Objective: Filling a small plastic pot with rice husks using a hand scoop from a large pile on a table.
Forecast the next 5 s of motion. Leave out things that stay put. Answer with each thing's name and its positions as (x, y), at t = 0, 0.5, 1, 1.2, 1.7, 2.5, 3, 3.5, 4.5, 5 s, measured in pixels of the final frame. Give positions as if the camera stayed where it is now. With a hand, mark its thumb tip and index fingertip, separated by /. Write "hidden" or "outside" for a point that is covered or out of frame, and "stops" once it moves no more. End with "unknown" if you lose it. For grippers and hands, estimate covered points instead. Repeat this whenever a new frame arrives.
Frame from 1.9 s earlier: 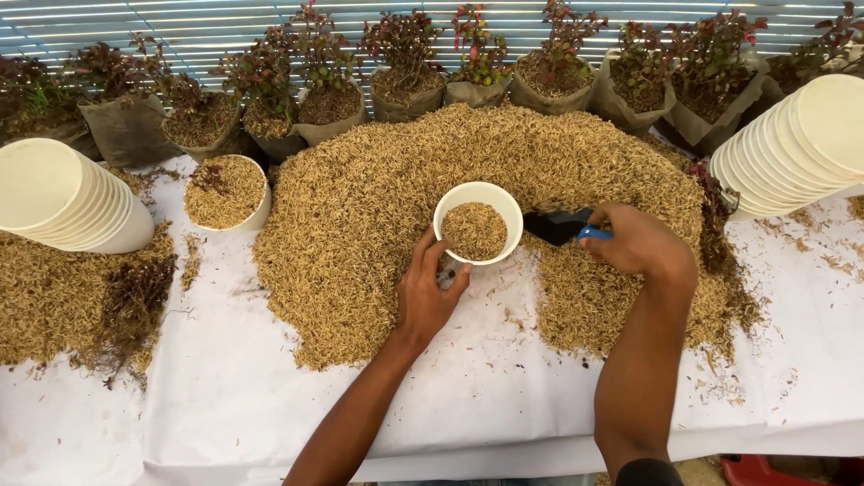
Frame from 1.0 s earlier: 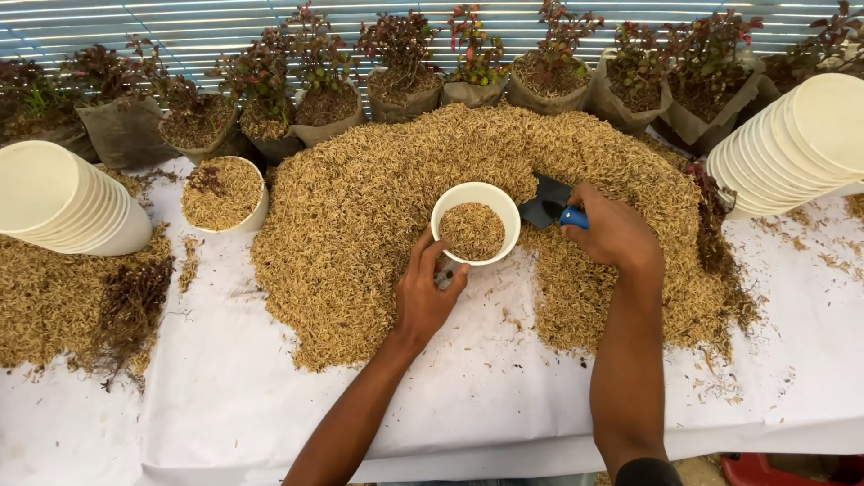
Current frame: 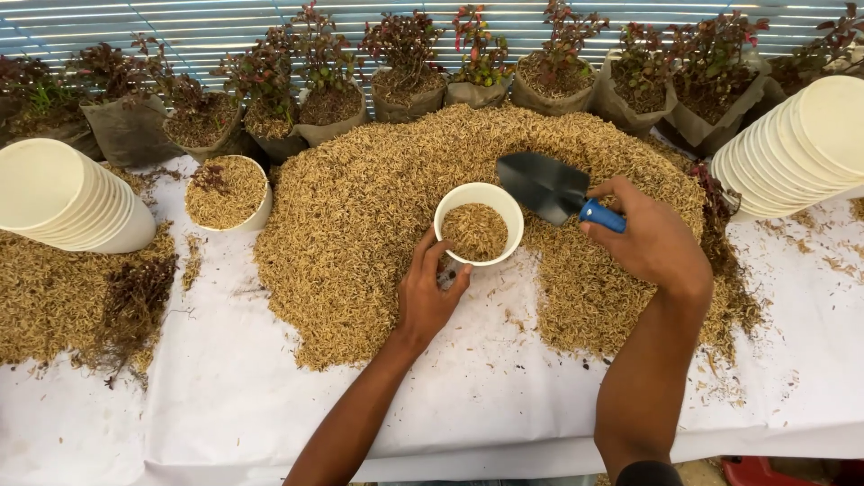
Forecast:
black hand trowel with blue handle: (567, 200) (566, 149) (530, 159) (505, 184) (506, 180) (524, 165) (513, 171) (493, 186) (488, 191) (492, 203)
right hand: (588, 237)/(590, 203) (575, 171)/(555, 173) (501, 201)/(516, 174) (503, 196)/(502, 188) (507, 189)/(505, 179) (530, 174)/(526, 173) (518, 177)/(511, 171) (500, 195)/(490, 186) (498, 198)/(486, 190) (508, 214)/(497, 209)

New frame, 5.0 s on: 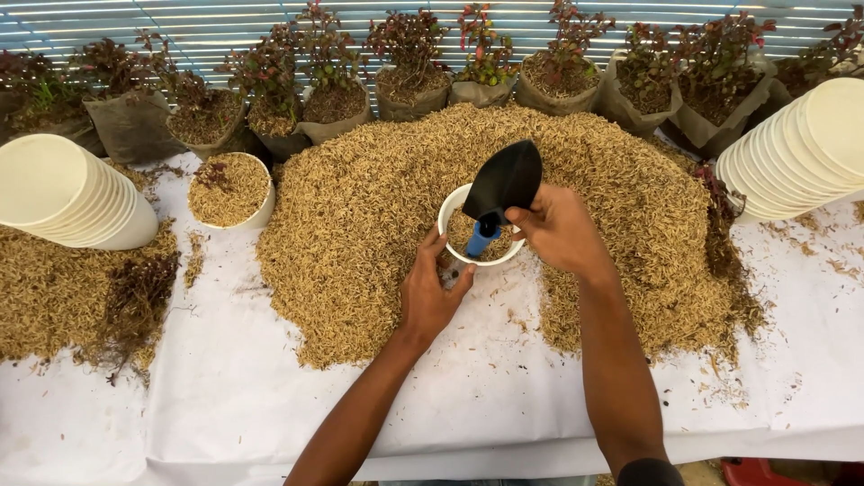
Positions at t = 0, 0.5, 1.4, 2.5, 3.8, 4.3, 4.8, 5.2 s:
black hand trowel with blue handle: (495, 203) (525, 194) (530, 180) (531, 178) (515, 193) (513, 182) (514, 182) (550, 157)
right hand: (511, 213)/(500, 208) (544, 205)/(533, 200) (542, 189)/(534, 187) (544, 190)/(540, 202) (531, 206)/(521, 204) (524, 197)/(515, 196) (525, 199)/(516, 196) (564, 162)/(547, 160)

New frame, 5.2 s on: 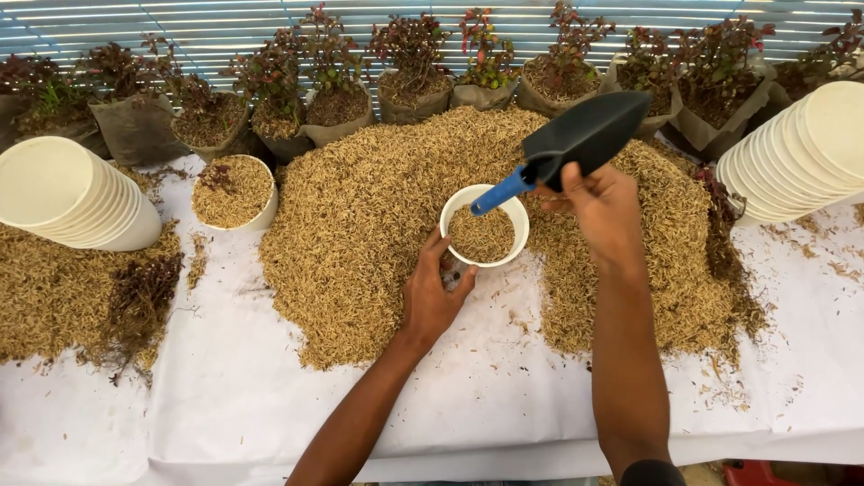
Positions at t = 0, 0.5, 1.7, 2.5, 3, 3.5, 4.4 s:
black hand trowel with blue handle: (551, 159) (586, 167) (568, 218) (562, 211) (559, 216) (586, 241) (562, 218)
right hand: (565, 164)/(547, 162) (605, 154)/(574, 158) (586, 242)/(578, 222) (575, 235)/(570, 218) (581, 240)/(572, 222) (604, 258)/(598, 247) (573, 246)/(572, 225)

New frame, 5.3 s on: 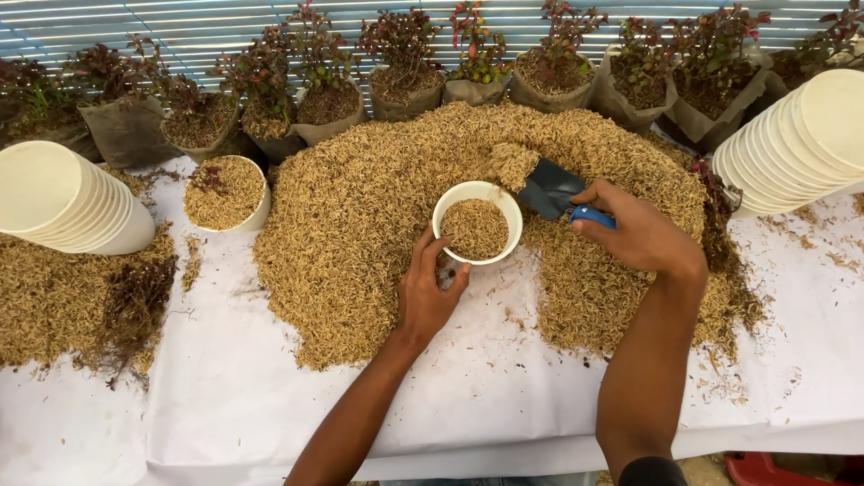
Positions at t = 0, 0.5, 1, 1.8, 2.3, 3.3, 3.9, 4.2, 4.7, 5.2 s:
black hand trowel with blue handle: (563, 201) (562, 188) (566, 148) (528, 173) (545, 172) (518, 187) (511, 185) (516, 186) (516, 182) (515, 189)
right hand: (583, 227)/(579, 208) (573, 225)/(577, 196) (544, 188)/(545, 156) (517, 189)/(516, 179) (536, 184)/(536, 184) (509, 204)/(518, 222) (500, 202)/(520, 223) (507, 196)/(523, 219) (504, 194)/(515, 216) (513, 195)/(511, 202)

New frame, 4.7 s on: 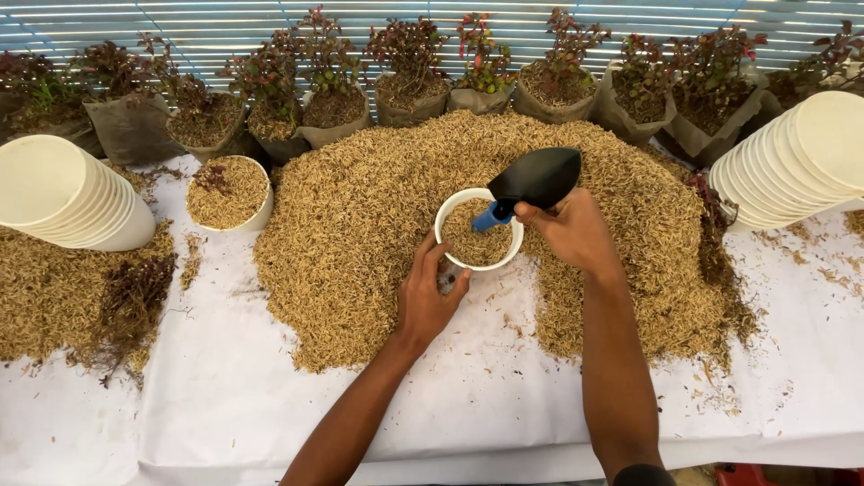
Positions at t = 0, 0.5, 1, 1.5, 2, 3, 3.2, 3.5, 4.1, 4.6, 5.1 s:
black hand trowel with blue handle: (518, 190) (517, 197) (515, 192) (511, 197) (538, 181) (591, 192) (586, 178) (580, 207) (565, 253) (553, 242) (546, 270)
right hand: (506, 202)/(516, 223) (515, 203)/(513, 210) (504, 205)/(517, 232) (512, 198)/(522, 229) (533, 186)/(530, 206) (606, 169)/(588, 171) (600, 183)/(573, 167) (578, 246)/(571, 237) (585, 277)/(573, 260) (564, 269)/(560, 251) (591, 243)/(588, 238)

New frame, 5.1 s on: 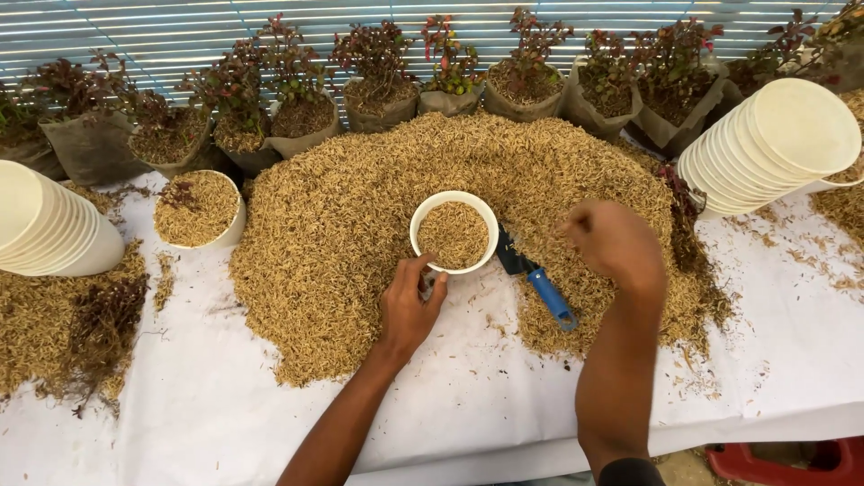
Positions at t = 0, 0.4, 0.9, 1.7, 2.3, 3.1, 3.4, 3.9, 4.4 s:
small red-leaved seedling: hidden (676, 190) (690, 188) (543, 158) (483, 190) (450, 222) (455, 226) (458, 219) (463, 216)
left hand: (442, 274)/(434, 257) (444, 275)/(433, 256) (443, 276)/(434, 255) (404, 268)/(409, 258) (447, 209)/(446, 207) (456, 237)/(454, 228) stops
right hand: (567, 239)/(564, 234) (671, 224)/(686, 213) (689, 215)/(700, 212) (543, 201)/(535, 198) (484, 213)/(480, 211) (509, 239)/(507, 231) (529, 261)/(536, 251) (542, 266)/(548, 254) (534, 304)/(554, 285)

